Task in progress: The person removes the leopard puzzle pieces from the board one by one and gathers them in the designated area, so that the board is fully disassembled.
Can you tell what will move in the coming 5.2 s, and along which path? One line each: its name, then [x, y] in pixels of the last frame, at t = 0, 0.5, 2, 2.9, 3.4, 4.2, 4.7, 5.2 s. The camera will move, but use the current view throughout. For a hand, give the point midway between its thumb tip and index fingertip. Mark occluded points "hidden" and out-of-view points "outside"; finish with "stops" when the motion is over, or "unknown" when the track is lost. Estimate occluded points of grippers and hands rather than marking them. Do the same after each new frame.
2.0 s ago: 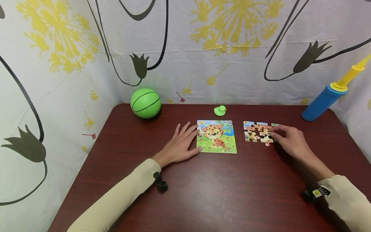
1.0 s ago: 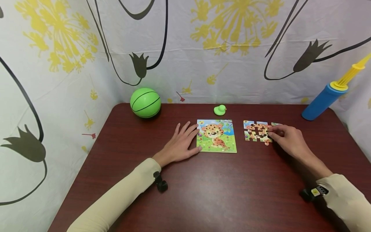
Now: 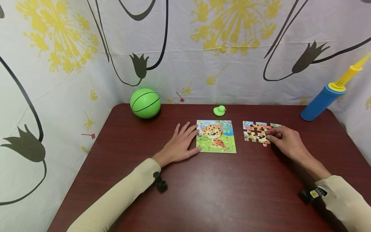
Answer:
right hand: [272, 135] [272, 135] [254, 134] [238, 136] [234, 136] stops

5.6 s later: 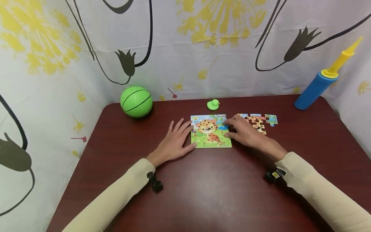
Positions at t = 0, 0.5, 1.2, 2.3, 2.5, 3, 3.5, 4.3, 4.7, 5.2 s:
green and blue edge puzzle piece: [223, 131] [222, 130] [222, 126] [227, 126] [234, 126] [250, 124] [265, 124] [277, 130] [278, 133] [277, 133]
right hand: [227, 130] [226, 130] [226, 126] [234, 125] [241, 124] [257, 120] [273, 120] [285, 125] [287, 128] [286, 129]

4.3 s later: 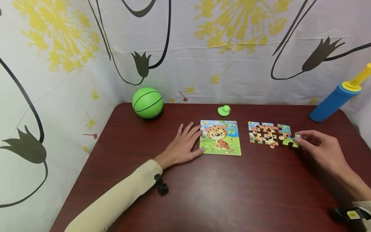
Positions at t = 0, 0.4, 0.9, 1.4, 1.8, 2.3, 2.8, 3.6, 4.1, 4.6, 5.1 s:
right hand: [300, 136] [301, 139] [301, 140] [296, 138] [296, 138] [295, 139] [294, 137] [269, 136] [253, 138] [239, 140] [228, 141]

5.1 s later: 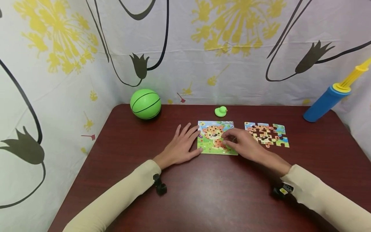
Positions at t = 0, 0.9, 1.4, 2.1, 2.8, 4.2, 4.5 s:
green grass corner puzzle piece: [204, 148] [204, 148] [204, 147] [206, 145] [209, 143] [248, 147] [252, 150]
right hand: [225, 141] [213, 146] [212, 146] [212, 145] [217, 141] [256, 144] [260, 147]

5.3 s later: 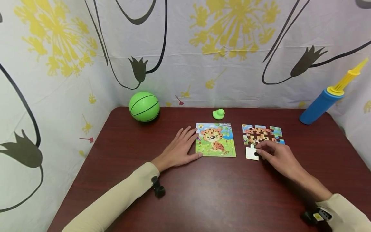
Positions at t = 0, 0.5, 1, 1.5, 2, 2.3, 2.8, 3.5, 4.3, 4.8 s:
right hand: [260, 149] [259, 149] [259, 149] [259, 149] [258, 149] [258, 150] [258, 149] [249, 147] [229, 145] [223, 146]

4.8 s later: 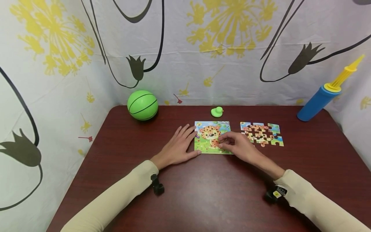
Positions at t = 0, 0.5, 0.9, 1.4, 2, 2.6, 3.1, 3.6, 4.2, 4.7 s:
leopard paws puzzle piece: [214, 148] [214, 148] [214, 148] [213, 148] [214, 147] [215, 144] [226, 143] [240, 140] [253, 140] [260, 144]
right hand: [221, 144] [221, 145] [221, 146] [220, 146] [221, 146] [223, 143] [236, 140] [248, 138] [263, 138] [269, 141]

